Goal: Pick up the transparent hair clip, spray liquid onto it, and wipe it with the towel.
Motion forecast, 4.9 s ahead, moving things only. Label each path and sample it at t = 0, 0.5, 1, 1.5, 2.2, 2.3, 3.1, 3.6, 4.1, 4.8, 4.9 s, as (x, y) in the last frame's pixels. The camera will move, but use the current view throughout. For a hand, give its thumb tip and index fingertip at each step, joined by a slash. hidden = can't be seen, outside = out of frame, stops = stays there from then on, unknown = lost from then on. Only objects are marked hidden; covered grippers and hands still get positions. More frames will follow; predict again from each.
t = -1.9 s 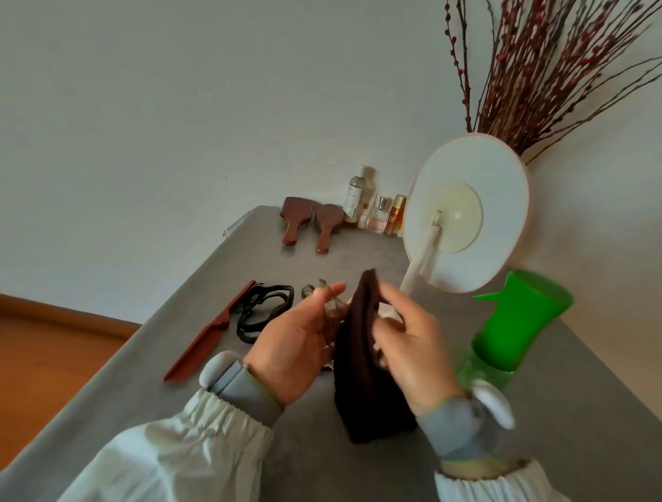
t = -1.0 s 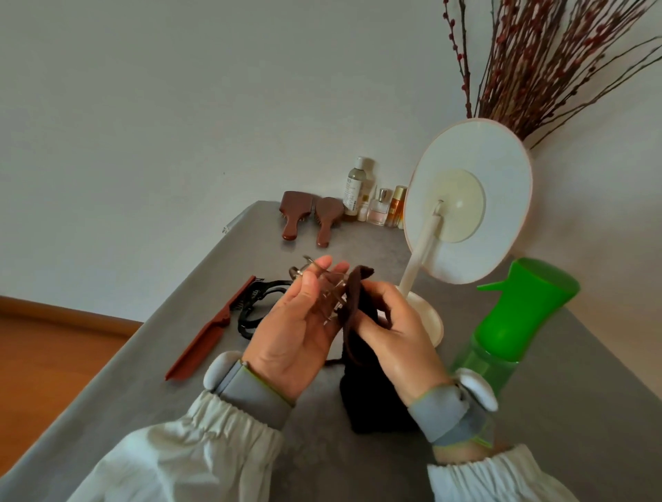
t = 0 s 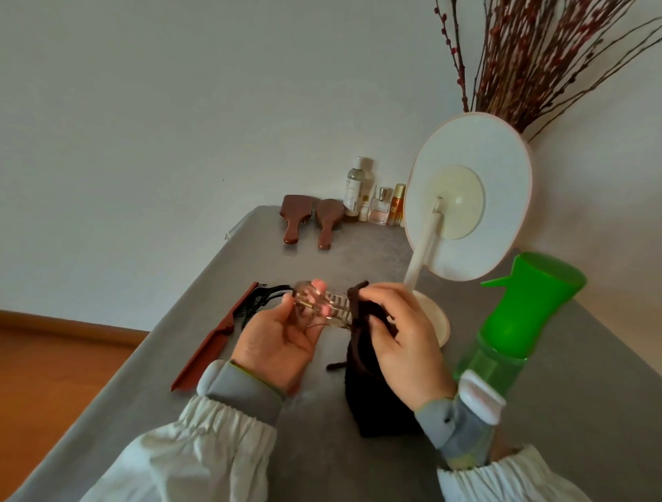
transparent hair claw clip: (324, 305) (349, 321) (342, 326) (335, 331) (325, 316) (325, 314) (324, 302) (338, 336) (342, 358) stops
dark brown towel: (372, 373) (390, 347) (373, 365) (376, 360) (360, 384) (329, 332) (386, 357) (402, 352) (378, 372) (386, 379) (386, 378)
left hand: (297, 293)/(320, 286) (331, 278)/(346, 305) (359, 309)/(355, 330) (303, 268)/(328, 309) (341, 305)/(364, 317) (350, 310)/(372, 314) (291, 263)/(339, 282) (309, 272)/(343, 320) (332, 289)/(332, 333) (335, 286)/(340, 336) (336, 287)/(339, 337)
right hand: (371, 315)/(355, 295) (403, 280)/(384, 284) (374, 316)/(358, 301) (386, 292)/(347, 302) (341, 315)/(351, 268) (306, 345)/(330, 276) (388, 308)/(358, 306) (421, 301)/(386, 283) (362, 321)/(352, 329) (371, 346)/(368, 339) (369, 344)/(365, 339)

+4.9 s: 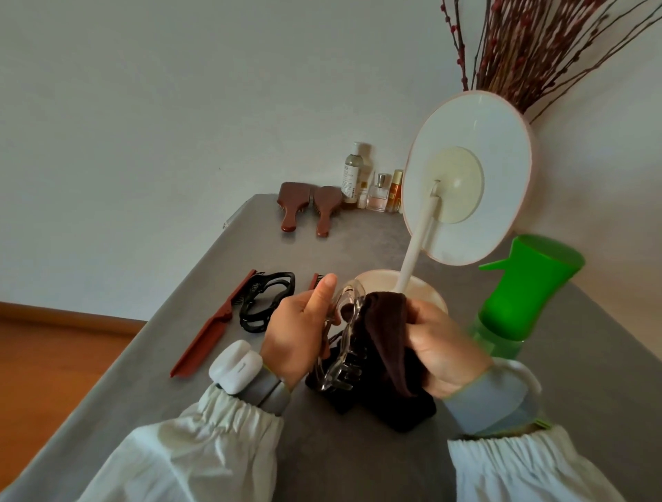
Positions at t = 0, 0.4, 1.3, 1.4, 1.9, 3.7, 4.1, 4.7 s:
transparent hair claw clip: (341, 338) (338, 330) (331, 319) (326, 319) (320, 313) hidden hidden (336, 341)
dark brown towel: (383, 360) (374, 358) (360, 370) (359, 370) (358, 366) hidden (389, 370) (386, 371)
left hand: (332, 272)/(336, 322) (321, 267)/(330, 318) (303, 259)/(311, 306) (296, 260)/(308, 309) (291, 257)/(314, 312) unknown
right hand: (366, 328)/(361, 322) (358, 319)/(349, 306) (341, 329)/(331, 326) (344, 324)/(336, 321) (344, 308)/(338, 307) unknown

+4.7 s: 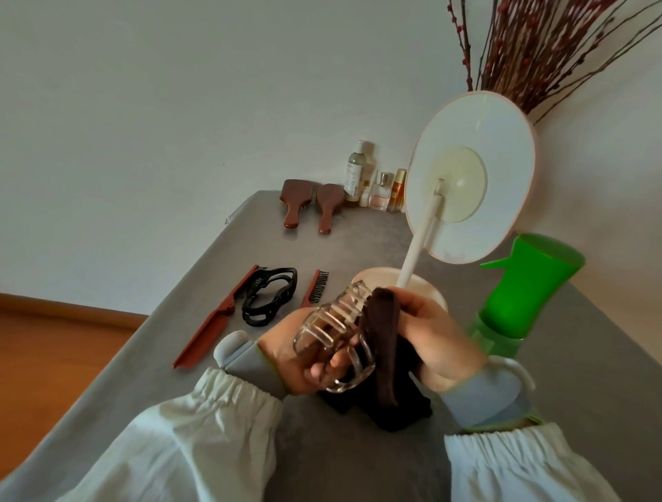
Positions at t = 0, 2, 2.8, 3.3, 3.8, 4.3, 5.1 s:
transparent hair claw clip: (336, 335) (316, 288) (364, 326) (359, 312) (362, 309) (364, 303) (336, 290)
dark brown towel: (386, 364) (351, 375) (370, 384) (366, 386) (362, 376) stops
left hand: (332, 305)/(336, 339) (290, 267)/(324, 276) (365, 278)/(371, 312) (349, 282)/(360, 296) (339, 283)/(345, 283) (337, 277)/(348, 301) (337, 280)/(358, 285)
right hand: (362, 311)/(362, 307) (339, 303)/(343, 267) (380, 283)/(375, 276) (372, 289)/(349, 287) (383, 286)/(367, 293) (386, 293)/(373, 293) (358, 303)/(359, 259)

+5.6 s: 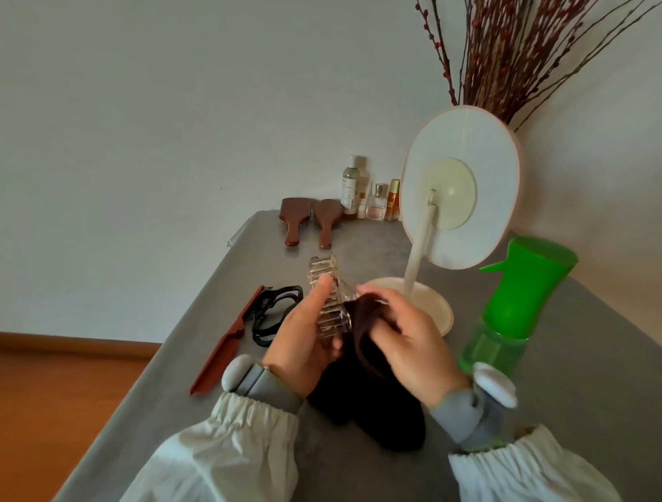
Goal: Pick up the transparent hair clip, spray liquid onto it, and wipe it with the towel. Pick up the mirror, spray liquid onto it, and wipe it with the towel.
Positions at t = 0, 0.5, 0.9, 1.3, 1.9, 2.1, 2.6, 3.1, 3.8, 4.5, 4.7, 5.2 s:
transparent hair claw clip: (328, 297) (322, 302) (348, 319) (343, 312) (337, 316) stops
dark brown towel: (372, 383) (371, 389) (382, 392) (378, 404) (371, 405) (372, 400) (380, 398) (394, 396) (394, 396) (394, 396) (394, 396) (414, 397)
green spray bottle: (515, 305) (515, 305) (515, 305) (515, 305) (515, 305) (515, 305) (515, 305) (505, 321) (532, 284) (558, 373) (566, 334) (610, 305)
left hand: (335, 276)/(353, 301) (320, 284)/(336, 288) (355, 323)/(329, 288) (350, 334)/(326, 289) (358, 332)/(333, 314) (371, 323)/(334, 306) (366, 325)/(341, 306) (372, 320)/(344, 307) (353, 308)/(335, 293) (367, 320)/(353, 297) (376, 328)/(364, 309) (441, 419)/(414, 345)
right hand: (361, 316)/(352, 288) (383, 332)/(358, 314) (410, 316)/(402, 289) (389, 354)/(383, 350) (368, 348)/(366, 351) (372, 346)/(370, 345) (402, 332)/(403, 317) (491, 274)/(565, 233) (499, 245)/(510, 221) (493, 334)/(508, 329) (508, 290)/(519, 283) (561, 235)/(580, 225)

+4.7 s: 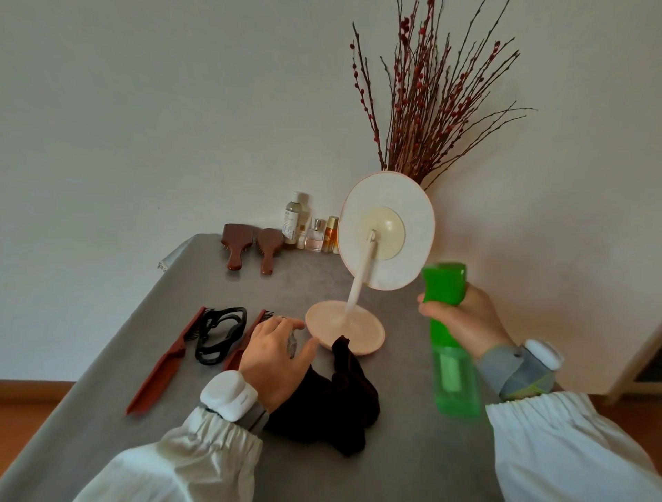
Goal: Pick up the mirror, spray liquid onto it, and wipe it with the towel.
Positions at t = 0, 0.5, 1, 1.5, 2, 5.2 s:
dark brown towel: (333, 402) (345, 401) (349, 382) (355, 345) (359, 332) hidden
green spray bottle: (450, 340) (473, 317) (478, 335) (474, 311) (490, 306) (466, 318)
left hand: (317, 339)/(305, 326) (366, 413)/(346, 357) (372, 350)/(363, 346) (367, 306)/(367, 313) (370, 286)/(368, 299) unknown
right hand: (415, 309)/(423, 304) (447, 269)/(457, 263) (462, 289)/(487, 277) (460, 267)/(466, 261) (474, 262)/(487, 250) (421, 217)/(413, 197)

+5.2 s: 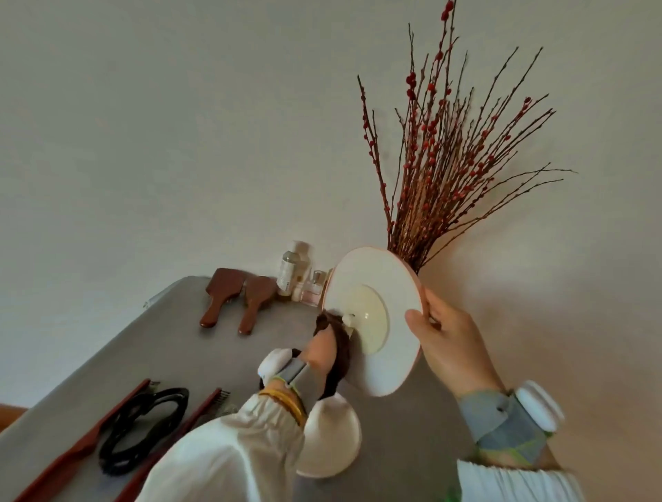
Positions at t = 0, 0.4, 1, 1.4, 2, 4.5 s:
dark brown towel: hidden hidden (358, 363) (340, 313) (310, 391) (313, 420)
white oval stand mirror: (370, 326) (371, 325) (364, 313) (382, 304) (372, 327) (368, 323)
right hand: (408, 310)/(402, 281) (410, 307)/(401, 290) (429, 280)/(405, 288) (406, 300)/(407, 313) (399, 307)/(401, 288) (402, 303)/(419, 276)

